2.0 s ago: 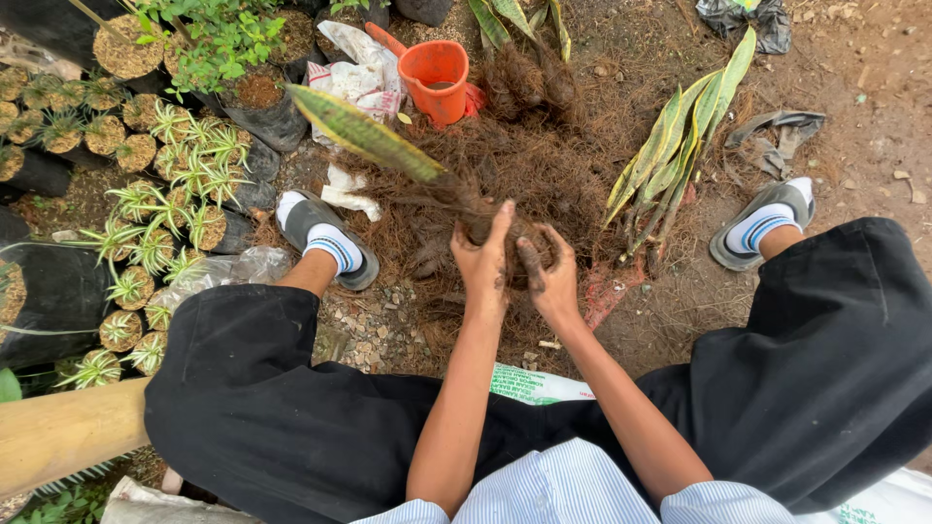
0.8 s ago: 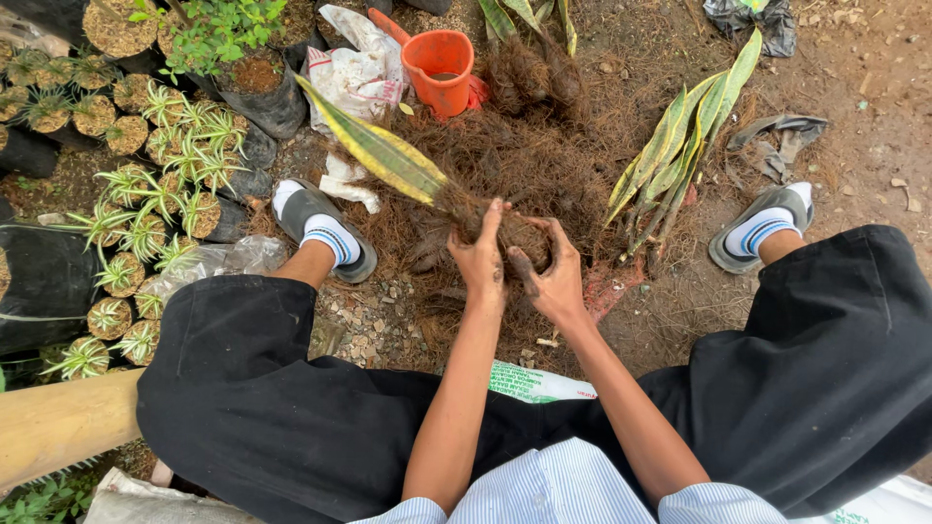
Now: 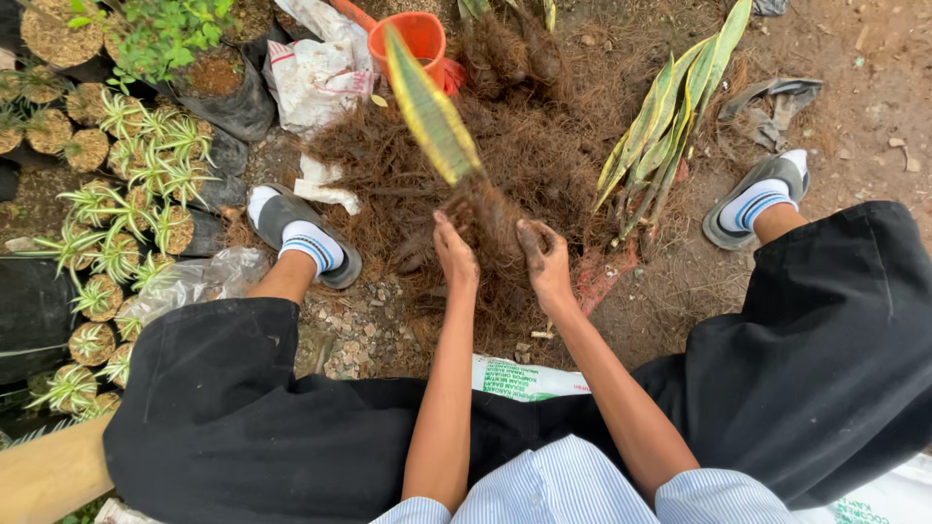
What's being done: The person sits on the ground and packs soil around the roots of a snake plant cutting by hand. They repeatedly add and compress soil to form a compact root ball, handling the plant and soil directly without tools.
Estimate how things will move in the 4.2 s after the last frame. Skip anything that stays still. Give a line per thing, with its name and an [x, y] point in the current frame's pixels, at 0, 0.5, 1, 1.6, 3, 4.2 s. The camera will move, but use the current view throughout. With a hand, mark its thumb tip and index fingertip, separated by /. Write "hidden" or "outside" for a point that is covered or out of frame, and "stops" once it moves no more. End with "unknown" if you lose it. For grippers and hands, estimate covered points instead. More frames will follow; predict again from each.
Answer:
snake plant cutting with fiber-wrapped root ball: [457, 157] [521, 155] [562, 53] [585, 42] hidden hidden
long yellow-edged snake plant cutting: hidden hidden hidden hidden [608, 153] [503, 192]
left hand: [437, 213]/[451, 215] [473, 259]/[434, 230] [469, 303]/[436, 270] [485, 320]/[458, 282] [442, 281]/[405, 256] [483, 271]/[484, 248]
right hand: [521, 231]/[533, 228] [555, 233]/[571, 235] [592, 123]/[608, 107] [560, 73]/[603, 56] [599, 165]/[597, 167] [490, 244]/[490, 237]

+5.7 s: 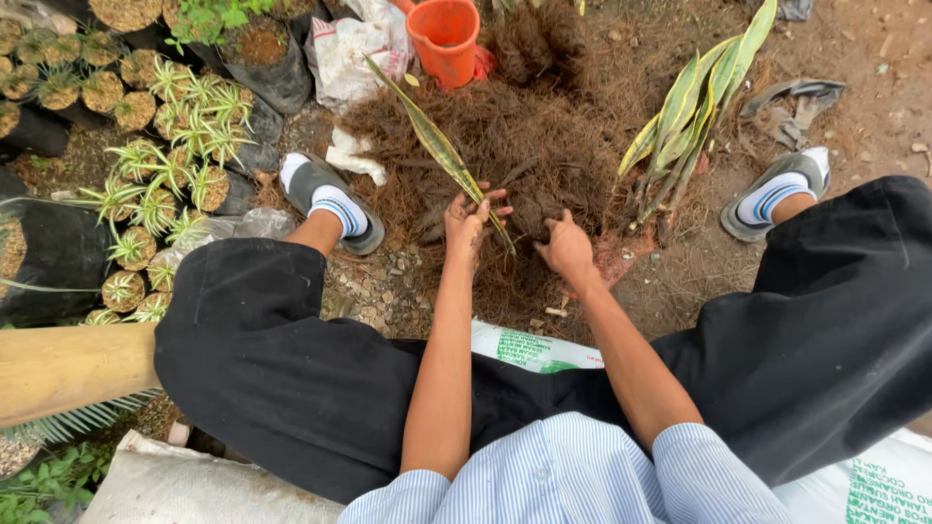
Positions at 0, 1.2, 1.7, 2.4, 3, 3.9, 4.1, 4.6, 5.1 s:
long yellow-edged snake plant cutting: [444, 154] [440, 159] [439, 162] [428, 165] [418, 168] [421, 174] [423, 175] [417, 169] [418, 166]
left hand: [486, 200]/[489, 186] [481, 205]/[484, 190] [480, 206]/[484, 191] [472, 203]/[473, 186] stops
right hand: [537, 249]/[549, 226] [525, 255]/[544, 211] [548, 221]/[550, 216] [534, 266]/[523, 238] [530, 268]/[515, 233] [538, 257]/[523, 220] [544, 220]/[544, 208] [541, 233]/[536, 210] [530, 242]/[551, 235]

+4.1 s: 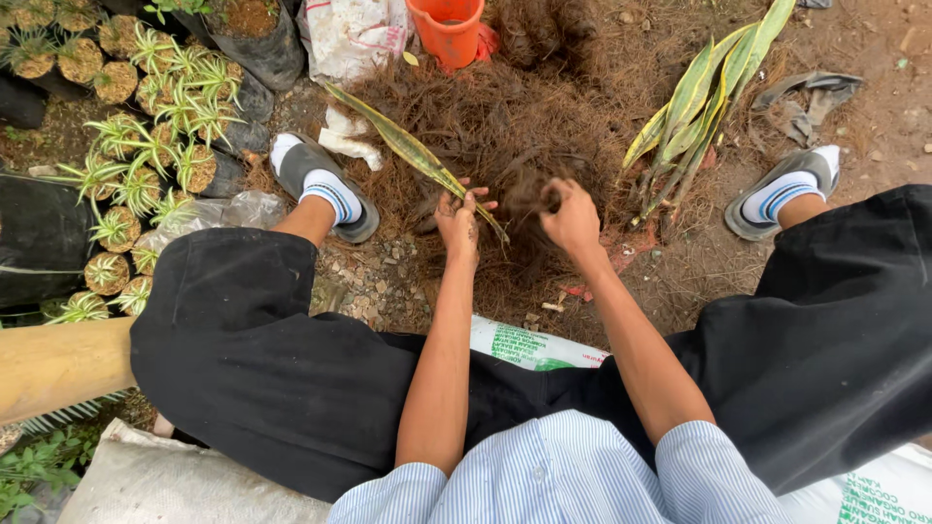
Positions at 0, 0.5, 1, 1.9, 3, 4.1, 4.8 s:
long yellow-edged snake plant cutting: [424, 160] [418, 154] [420, 151] [436, 119] [405, 103] [391, 127] [390, 112]
left hand: [469, 190]/[470, 179] [466, 188]/[467, 177] [465, 189]/[468, 174] [465, 175]/[470, 161] [501, 184]/[466, 166] [482, 179]/[457, 175] [479, 152]/[470, 160]
right hand: [545, 211]/[545, 199] [542, 224]/[537, 201] [530, 233]/[552, 226] [497, 217]/[507, 186] [498, 213]/[506, 179] [491, 226]/[506, 165] [500, 238]/[504, 189]

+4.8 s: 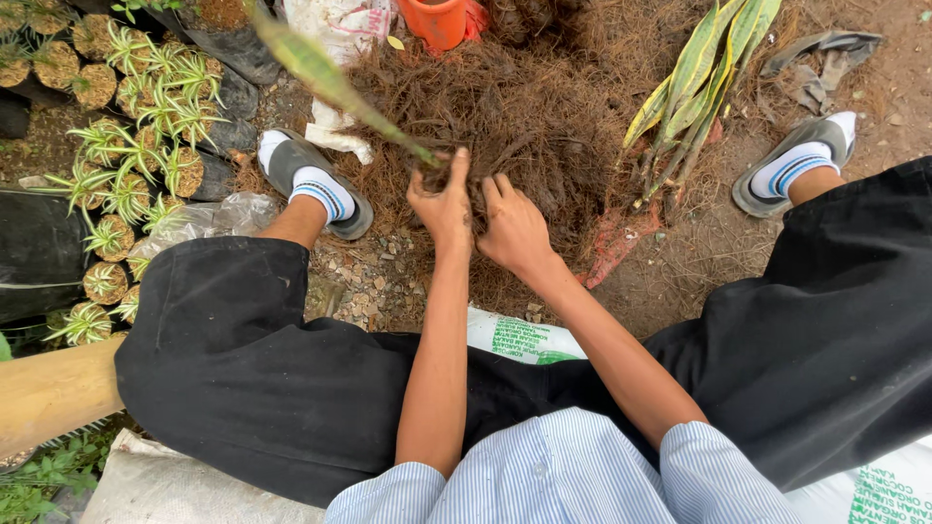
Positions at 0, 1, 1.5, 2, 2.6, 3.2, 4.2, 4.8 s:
long yellow-edged snake plant cutting: [364, 111] [376, 114] [323, 128] [339, 143] [315, 186] [367, 144] [390, 91] [357, 99]
ball of damp soil: [475, 201] [482, 193] [481, 203] [485, 183] [471, 193] [488, 188] [488, 187] [467, 188]
left hand: [461, 148]/[453, 155] [465, 147]/[434, 168] [425, 157]/[429, 175] [456, 141]/[459, 143] [435, 157]/[441, 162] [463, 144]/[452, 144] [474, 144]/[453, 146] [448, 146]/[394, 180]
right hand: [489, 234]/[491, 183] [468, 219]/[487, 179] [471, 208]/[469, 189] [480, 211]/[499, 152] [466, 227]/[465, 143] [481, 211]/[503, 171] [463, 212]/[485, 146] [560, 193]/[552, 185]

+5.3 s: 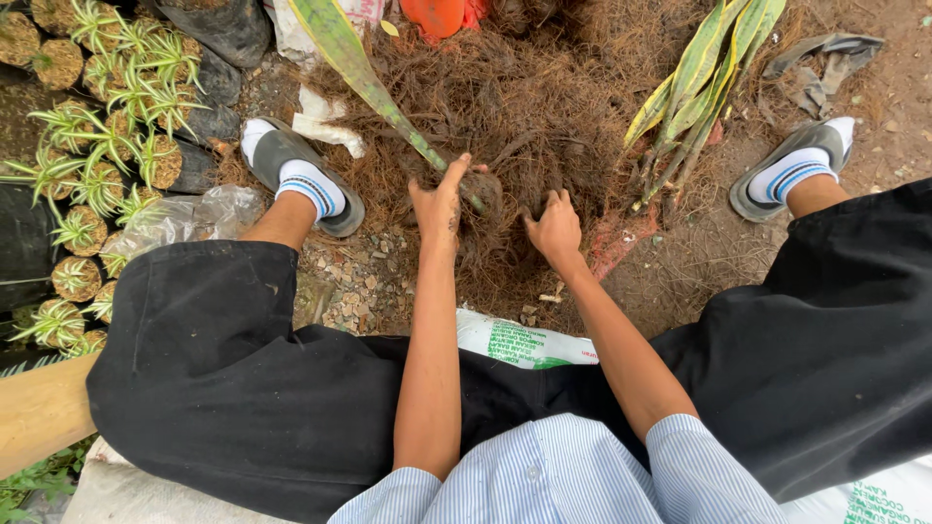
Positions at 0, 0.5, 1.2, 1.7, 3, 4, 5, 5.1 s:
long yellow-edged snake plant cutting: [371, 90] [370, 93] [367, 98] [373, 101] [281, 202] [339, 172] [372, 168] [344, 173]
ball of damp soil: [479, 194] [475, 195] [471, 197] [459, 192] [479, 207] [497, 193] [488, 193] [489, 197]
left hand: [468, 160]/[410, 181] [464, 161]/[403, 184] [462, 161]/[406, 190] [407, 160]/[444, 147] [413, 161]/[413, 180] [464, 146]/[455, 149] [431, 155]/[453, 157] [432, 159]/[453, 162]
right hand: [526, 217]/[550, 204] [544, 203]/[554, 187] [571, 139]/[586, 173] [474, 231]/[478, 202] [486, 233]/[485, 166] [507, 184]/[521, 170] [538, 172]/[522, 162] [566, 166]/[525, 153]

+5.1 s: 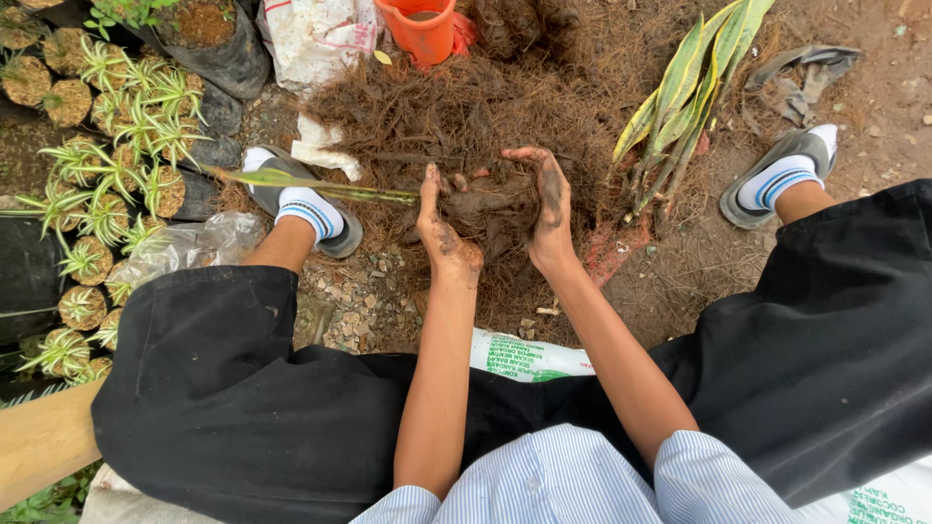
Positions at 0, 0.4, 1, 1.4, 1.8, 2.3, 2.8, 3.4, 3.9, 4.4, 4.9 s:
long yellow-edged snake plant cutting: [342, 189] [349, 176] [337, 163] [350, 144] [317, 221] [342, 219] [318, 205] [342, 183] [365, 174] [358, 139] [339, 171]
ball of damp soil: [484, 208] [493, 214] [495, 215] [495, 207] [488, 214] [510, 205] [489, 214] [486, 217] [503, 211] [494, 217] [484, 207]
left hand: [427, 173]/[447, 175] [455, 176]/[454, 188] [451, 183]/[435, 182] [452, 175]/[431, 181] [420, 172]/[432, 199] [467, 165]/[483, 170] [444, 162]/[451, 179] [405, 170]/[435, 202] [447, 172]/[452, 175] [454, 162]/[461, 175] [447, 176]/[457, 174]
right hand: [555, 178]/[517, 165] [514, 175]/[524, 200] [531, 178]/[522, 178] [531, 183]/[518, 184] [505, 191]/[511, 190] [557, 189]/[534, 184] [523, 177]/[499, 188] [507, 187]/[516, 196] [540, 224]/[516, 181] [518, 185]/[520, 189] [481, 203]/[492, 182]

